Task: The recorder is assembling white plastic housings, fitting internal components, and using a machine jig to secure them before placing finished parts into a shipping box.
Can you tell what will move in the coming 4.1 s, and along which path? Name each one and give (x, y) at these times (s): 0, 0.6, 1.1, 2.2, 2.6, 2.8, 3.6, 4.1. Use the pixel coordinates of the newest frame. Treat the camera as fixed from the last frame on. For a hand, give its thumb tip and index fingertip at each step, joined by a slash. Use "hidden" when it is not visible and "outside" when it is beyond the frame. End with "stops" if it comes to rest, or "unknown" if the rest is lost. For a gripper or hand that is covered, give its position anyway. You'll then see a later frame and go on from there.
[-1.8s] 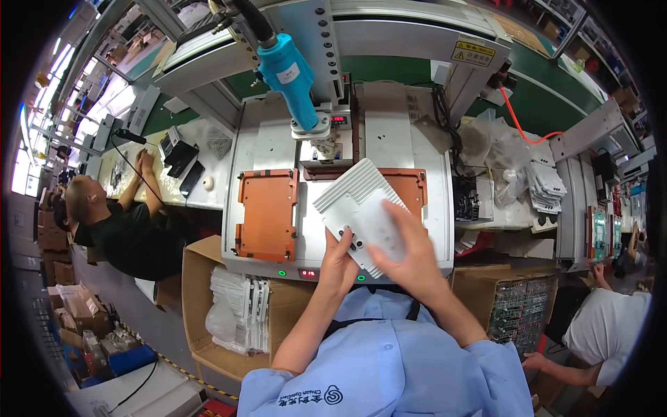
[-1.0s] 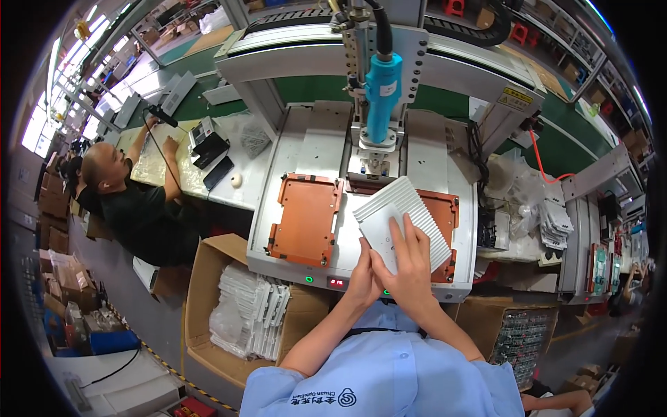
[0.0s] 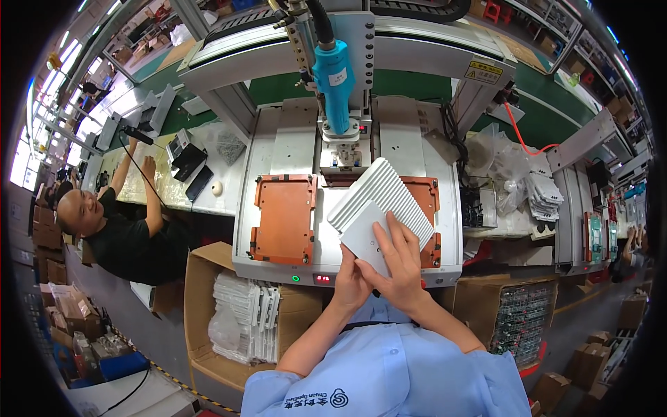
white ribbed plastic housing: (379, 213) (354, 222) (353, 221) (407, 220) stops
small white cover plate: (366, 236) (335, 235) (353, 243) hidden hidden hidden hidden hidden
left hand: (340, 245)/(365, 226) (336, 245)/(327, 225) (327, 281)/(323, 234) (413, 263)/(412, 230) (413, 258)/(412, 229) (414, 255)/(417, 227) stops
right hand: (362, 261)/(378, 226) (354, 281)/(356, 250) (360, 275)/(372, 246) (434, 224)/(428, 226) (431, 224)/(431, 230) (429, 226)/(433, 232) (431, 222)/(436, 225) (432, 184)/(429, 181)

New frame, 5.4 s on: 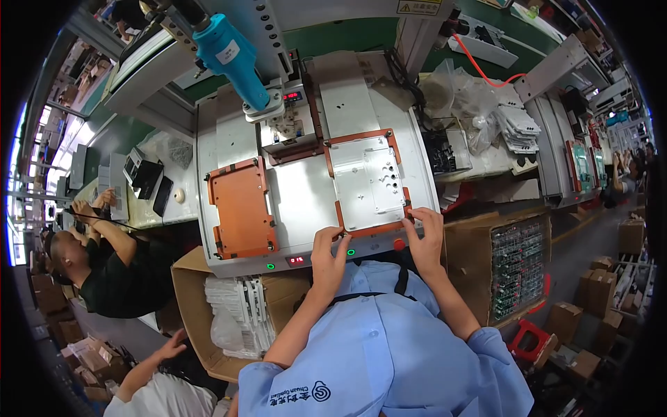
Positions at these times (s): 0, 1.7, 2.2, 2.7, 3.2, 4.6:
left hand: (347, 239)/(340, 227) (343, 237)/(335, 235) (342, 240)/(339, 235) (343, 236)/(339, 231) (330, 258)/(329, 247) (298, 271)/(297, 265)
right hand: (407, 223)/(411, 214) (398, 223)/(401, 216) (398, 225)/(401, 219) (400, 223)/(402, 215) (397, 253)/(400, 247) (354, 268)/(359, 275)

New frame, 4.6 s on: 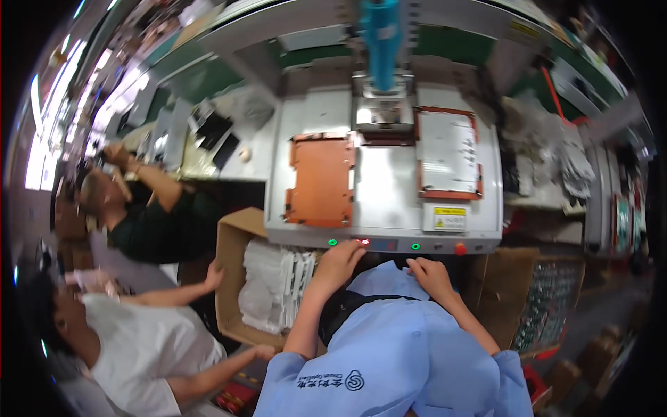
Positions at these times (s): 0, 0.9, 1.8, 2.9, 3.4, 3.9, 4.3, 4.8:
left hand: (359, 251)/(358, 245) (293, 276)/(288, 270) (287, 276)/(285, 271) (297, 270)/(293, 266) (294, 273)/(290, 268) (296, 272)/(291, 266) (288, 272)/(283, 267) (296, 268)/(291, 263)
right hand: (410, 262)/(412, 271) (389, 265)/(392, 268) (387, 263)/(390, 264) (368, 269)/(371, 266) (362, 272)/(364, 270) stops

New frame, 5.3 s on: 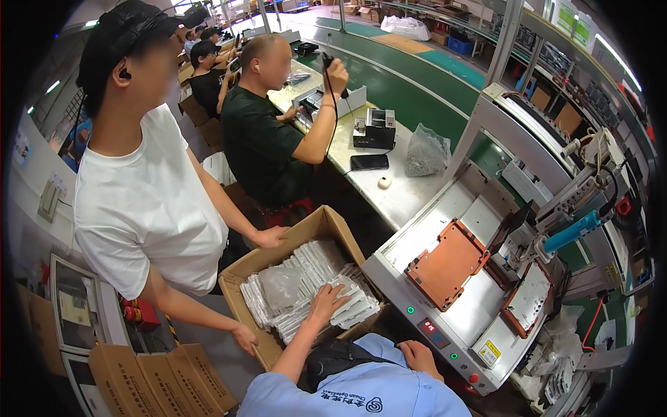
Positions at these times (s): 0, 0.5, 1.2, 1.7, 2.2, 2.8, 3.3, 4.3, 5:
white ribbed plastic housing: hidden (327, 288) (315, 252) (335, 252) (366, 263) (421, 302) (409, 316) (398, 304) (419, 281)
left hand: (346, 297)/(343, 289) (335, 291)/(333, 283) (272, 258)/(286, 248) (286, 256)/(302, 247) (313, 257)/(334, 249) (379, 289)/(379, 273) (397, 311)/(404, 303) (383, 302)/(389, 296) (413, 277)/(430, 265)

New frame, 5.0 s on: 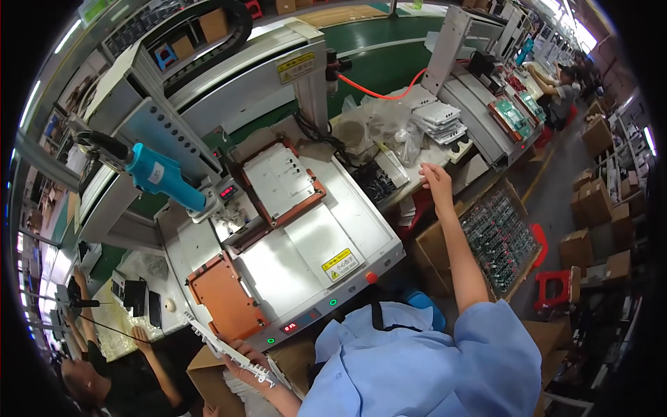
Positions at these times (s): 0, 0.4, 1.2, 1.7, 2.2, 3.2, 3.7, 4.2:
white ribbed plastic housing: (229, 350) (242, 346) (245, 362) (239, 400) (252, 384) (264, 382) (266, 361) (280, 348)
small white cover plate: (392, 168) (389, 171) (432, 143) (411, 220) (386, 180) (401, 188) (415, 196) (353, 337)
left hand: (223, 359)/(217, 335) (239, 347)/(234, 325) (248, 345)/(246, 333) (237, 385)/(231, 368) (248, 370)/(250, 350) (259, 377)/(263, 348) (254, 350)/(264, 325) (274, 333)/(291, 328)
right hand: (424, 167)/(419, 165) (402, 169)/(405, 169) (436, 142)/(444, 135) (389, 186)/(379, 197) (374, 176)/(378, 166) (371, 167)/(371, 164) (367, 175)/(364, 173) (284, 347)/(277, 343)

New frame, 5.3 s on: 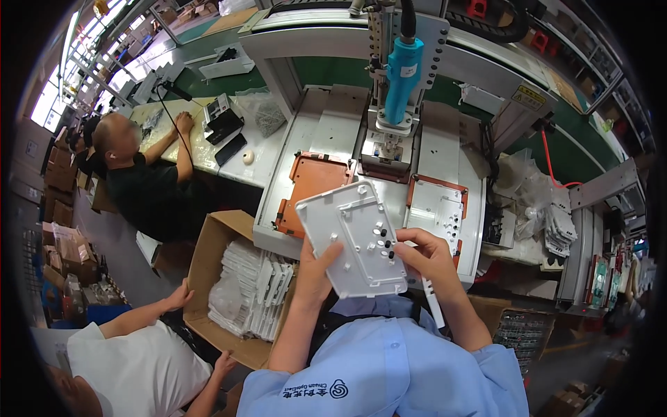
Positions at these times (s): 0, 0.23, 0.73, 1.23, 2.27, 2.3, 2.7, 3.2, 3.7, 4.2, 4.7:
white ribbed plastic housing: (351, 240) (346, 259) (329, 252) (322, 216) (334, 258) (337, 260) (324, 245) (358, 228) (368, 250) (315, 219) (313, 195)
small white cover plate: (434, 303) (436, 291) (417, 305) (420, 291) (386, 242) (378, 240) (347, 257) (382, 246) hidden hidden hidden
black button insert: (387, 244) (387, 248) (342, 238) (343, 250) (344, 294) (349, 296) (370, 278) (389, 261) (402, 248) (341, 224) (337, 200)
left hand: (334, 246)/(331, 223) (322, 288)/(341, 248) (283, 260)/(313, 231) (451, 169)/(493, 173) (321, 216)/(334, 218) (328, 215)/(342, 217) (336, 220)/(348, 228) (336, 219)/(351, 206) (362, 261)/(354, 229) (308, 222)/(308, 198) (309, 193)/(310, 175)
right hand: (397, 249)/(389, 237) (394, 246)/(384, 242) (410, 248)/(392, 259) (421, 279)/(421, 275) (419, 258)/(431, 191) (408, 258)/(415, 193) (350, 293)/(361, 236) (367, 278)/(391, 233) (392, 247)/(389, 231) (346, 221)/(342, 223) (338, 195)/(339, 197)

